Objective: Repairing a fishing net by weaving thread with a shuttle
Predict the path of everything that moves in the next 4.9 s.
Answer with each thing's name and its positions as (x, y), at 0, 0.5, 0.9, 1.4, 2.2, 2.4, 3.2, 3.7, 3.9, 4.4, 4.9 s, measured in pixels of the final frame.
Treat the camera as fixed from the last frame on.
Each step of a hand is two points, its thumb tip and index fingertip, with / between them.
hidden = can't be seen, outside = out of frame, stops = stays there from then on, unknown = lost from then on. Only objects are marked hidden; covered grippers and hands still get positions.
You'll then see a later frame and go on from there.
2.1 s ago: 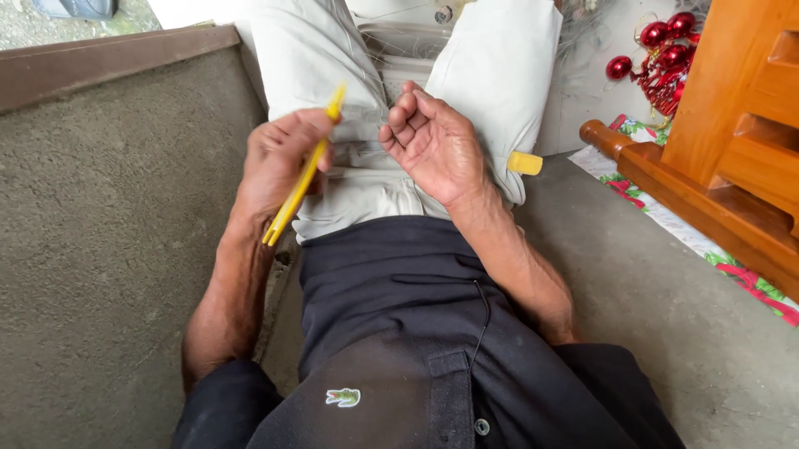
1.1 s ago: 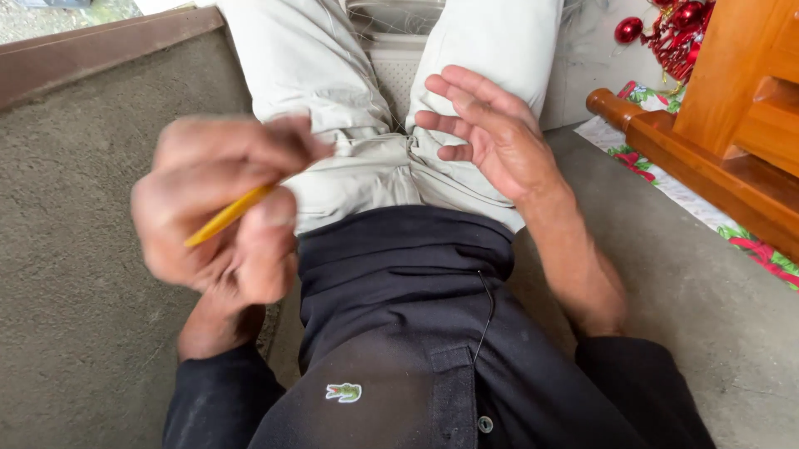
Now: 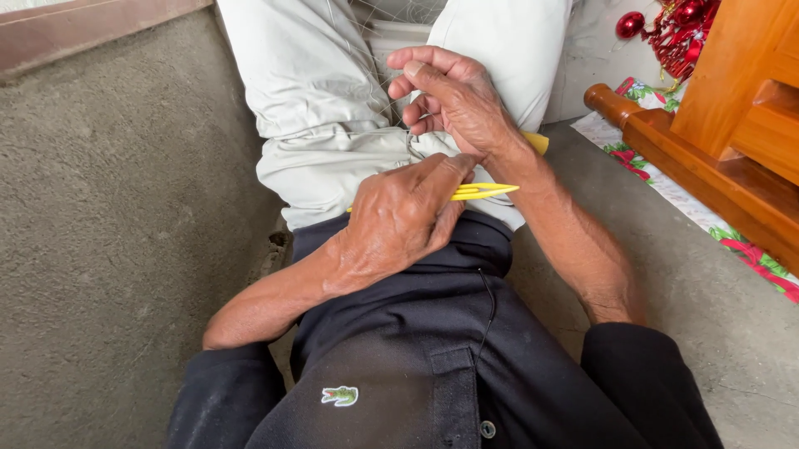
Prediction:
yellow netting shuttle: (434, 197) (469, 150) (457, 177) (403, 195) (291, 115) (293, 102) (365, 44) (603, 123) (468, 205) (315, 205) (297, 64)
clear nylon fishing net: (381, 31) (386, 25) (394, 15) (391, 25) (388, 41) (387, 42) (401, 24) (401, 24) (401, 24) (399, 30) (392, 10)
left hand: (449, 196)/(471, 158) (486, 138)/(508, 112) (474, 177)/(487, 147) (432, 195)/(437, 149) (338, 77)/(331, 81) (338, 66)/(334, 73) (327, 28)/outside (575, 143)/(580, 116) (475, 214)/(485, 183) (329, 219)/(333, 208) outside/(309, 6)
right hand: (411, 71)/(393, 62) (409, 63)/(392, 63) (439, 100)/(428, 58) (450, 64)/(426, 61) (445, 93)/(422, 91) (430, 62)/(414, 30) (443, 41)/(441, 39) (656, 113)/(672, 91) (592, 104)/(582, 53) (404, 83)/(398, 47) (356, 60)/(376, 32)

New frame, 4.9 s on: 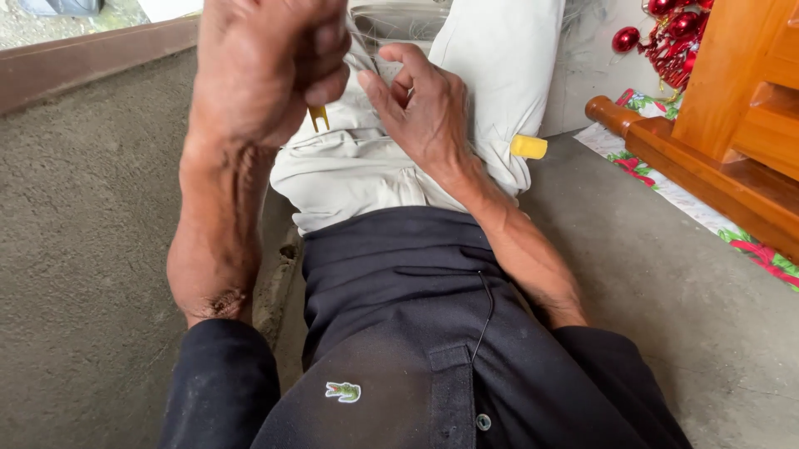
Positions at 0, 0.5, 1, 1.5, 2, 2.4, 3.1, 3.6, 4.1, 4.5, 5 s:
yellow netting shuttle: (310, 81) (268, 63) (127, 133) (328, 42) (350, 21) (383, 40) (376, 191) (391, 61) outside (295, 123) (389, 191)
clear nylon fishing net: (393, 31) (392, 23) (408, 31) (400, 42) (404, 42) (408, 67) (397, 40) (406, 42) (401, 47) (392, 45) (376, 48)
left hand: outside/(320, 31) (341, 128)/(353, 131) (155, 138)/(200, 104) (354, 48)/(333, 23) (363, 12)/(336, 17) (412, 58)/(415, 28) (401, 186)/(406, 172) (409, 67)/(392, 4) outside/(200, 19) (324, 160)/(310, 167) (448, 227)/(435, 186)
right hand: (364, 78)/(382, 52) (369, 56)/(378, 72) (351, 155)/(348, 152) (434, 46)/(418, 57) (439, 45)/(422, 55) (439, 43)/(428, 54) (450, 52)/(436, 57) (456, 61)/(440, 51) (462, 81)/(448, 71) (456, 86)/(444, 79) (435, 59)/(409, 55)

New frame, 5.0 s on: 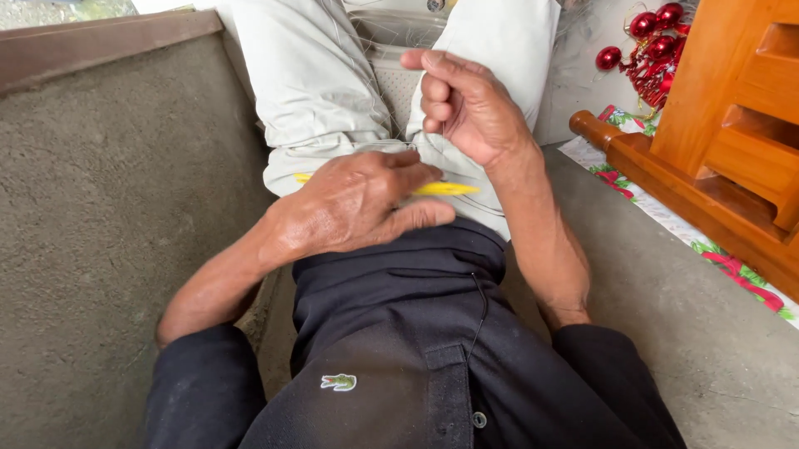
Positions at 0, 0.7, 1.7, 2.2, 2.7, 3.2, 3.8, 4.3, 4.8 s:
yellow netting shuttle: (387, 185) (300, 77) (392, 1) (321, 120) (337, 20) (417, 198) (385, 186) (365, 143) (405, 130)
clear nylon fishing net: (387, 40) (390, 50) (397, 62) (399, 37) (395, 41) (388, 35) (388, 37) (390, 31) (390, 30)
left hand: (445, 219)/(432, 182) (355, 52)/(343, 62) (418, 21)/(420, 10) (348, 149)/(361, 152) (503, 3)/(479, 26) (453, 195)/(451, 193) (402, 187)/(413, 148) (365, 106)/(377, 120) (393, 81)/(398, 84)
right hand: (435, 61)/(409, 56) (439, 69)/(424, 67) (451, 83)/(431, 61) (463, 92)/(451, 82) (432, 72)/(417, 53) (391, 55)/(378, 60) (418, 88)/(398, 83) (463, 56)/(434, 42) (429, 76)/(409, 59)

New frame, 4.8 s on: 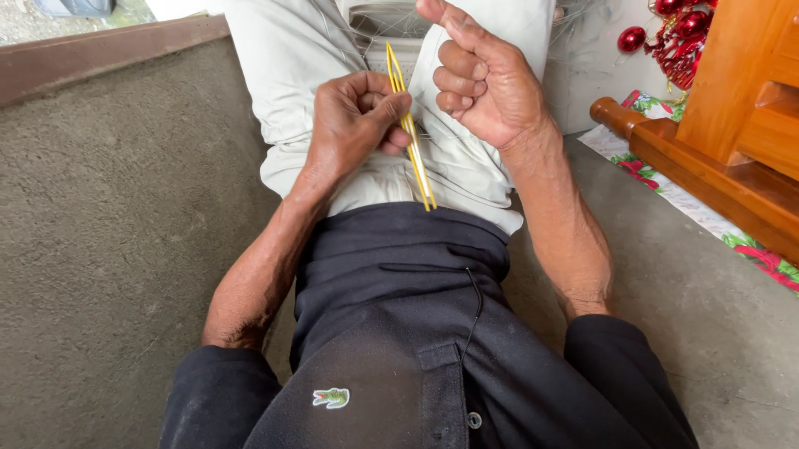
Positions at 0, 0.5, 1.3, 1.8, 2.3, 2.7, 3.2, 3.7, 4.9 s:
yellow netting shuttle: (408, 127) (411, 98) outside (266, 157) (373, 102) (373, 121) (380, 114) (381, 108) (395, 60)
clear nylon fishing net: (390, 25) (399, 16) (399, 15) (393, 23) (390, 29) (389, 32) (399, 25) (392, 25) (416, 15)
left hand: (394, 78)/(401, 81) (400, 82)/(395, 78) outside (259, 136)/(289, 118) (386, 93)/(381, 95) (379, 109)/(379, 101) (388, 87)/(383, 80) (392, 84)/(369, 103) (403, 23)/outside
right hand: (431, 70)/(412, 54) (424, 123)/(416, 112) (454, 72)/(452, 51) (444, 59)/(408, 49) (432, 69)/(411, 70) (400, 133)/(387, 118) (397, 136)/(384, 117) (388, 129)/(369, 102) (393, 98)/(397, 92)

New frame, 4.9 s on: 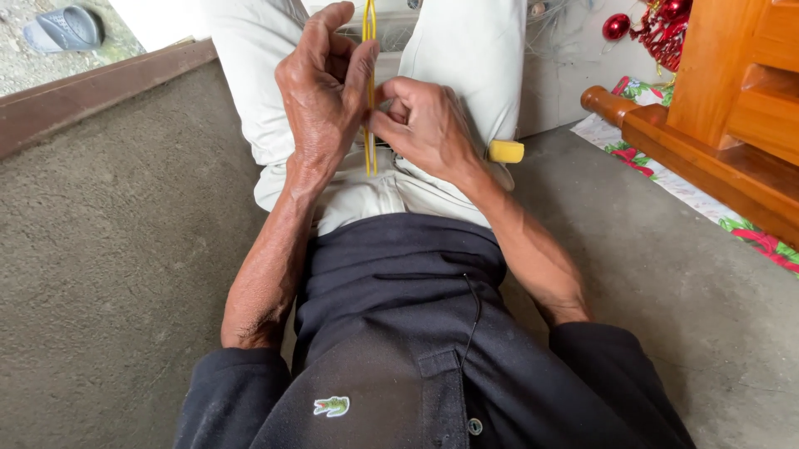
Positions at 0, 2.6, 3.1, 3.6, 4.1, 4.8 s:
yellow netting shuttle: (371, 85) hidden hidden (188, 54) (437, 209) (447, 199)
clear nylon fishing net: (390, 37) (384, 56) (377, 55) (371, 56) (365, 61) (366, 67)
right hand: (375, 119)/(378, 113) (383, 86)/(378, 84) (382, 86)/(378, 85) (381, 84)/(375, 87) (380, 97)/(385, 89) (395, 87)/(391, 91)

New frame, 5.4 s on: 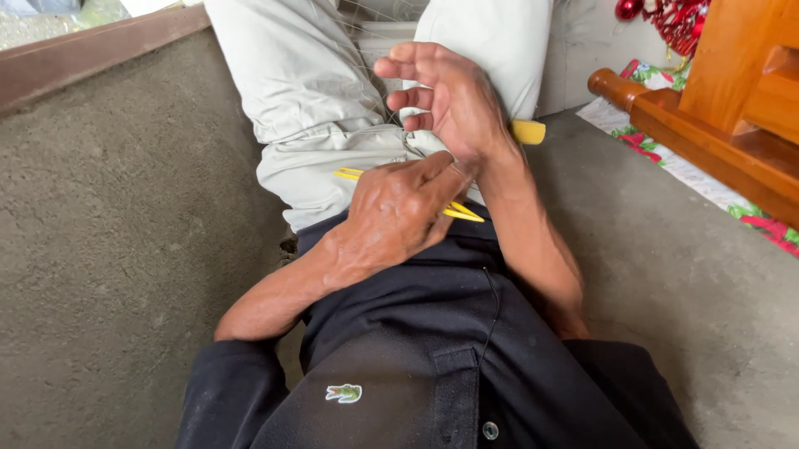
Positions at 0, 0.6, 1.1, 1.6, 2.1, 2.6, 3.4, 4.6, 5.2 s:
yellow netting shuttle: (409, 195) outside (349, 16) (373, 34) (385, 249) (352, 259) (377, 145) hidden (341, 163)
clear nylon fishing net: (377, 22) (382, 22) (395, 19) (414, 14) (381, 7) (374, 27) (381, 40) (403, 14) (377, 22)
left hand: (443, 201)/(472, 160) outside/(335, 8) (349, 3)/outside (399, 57)/(411, 43) (423, 268)/(425, 260) (377, 241)/(389, 227) (393, 101)/(388, 116) unknown
right hand: (420, 64)/(395, 51) (409, 61)/(400, 55) (413, 56)/(405, 54) (405, 57)/(402, 49) (424, 89)/(430, 40) (417, 87)/(384, 76) (462, 25)/(480, 50) (457, 81)/(442, 65) (441, 93)/(419, 91)

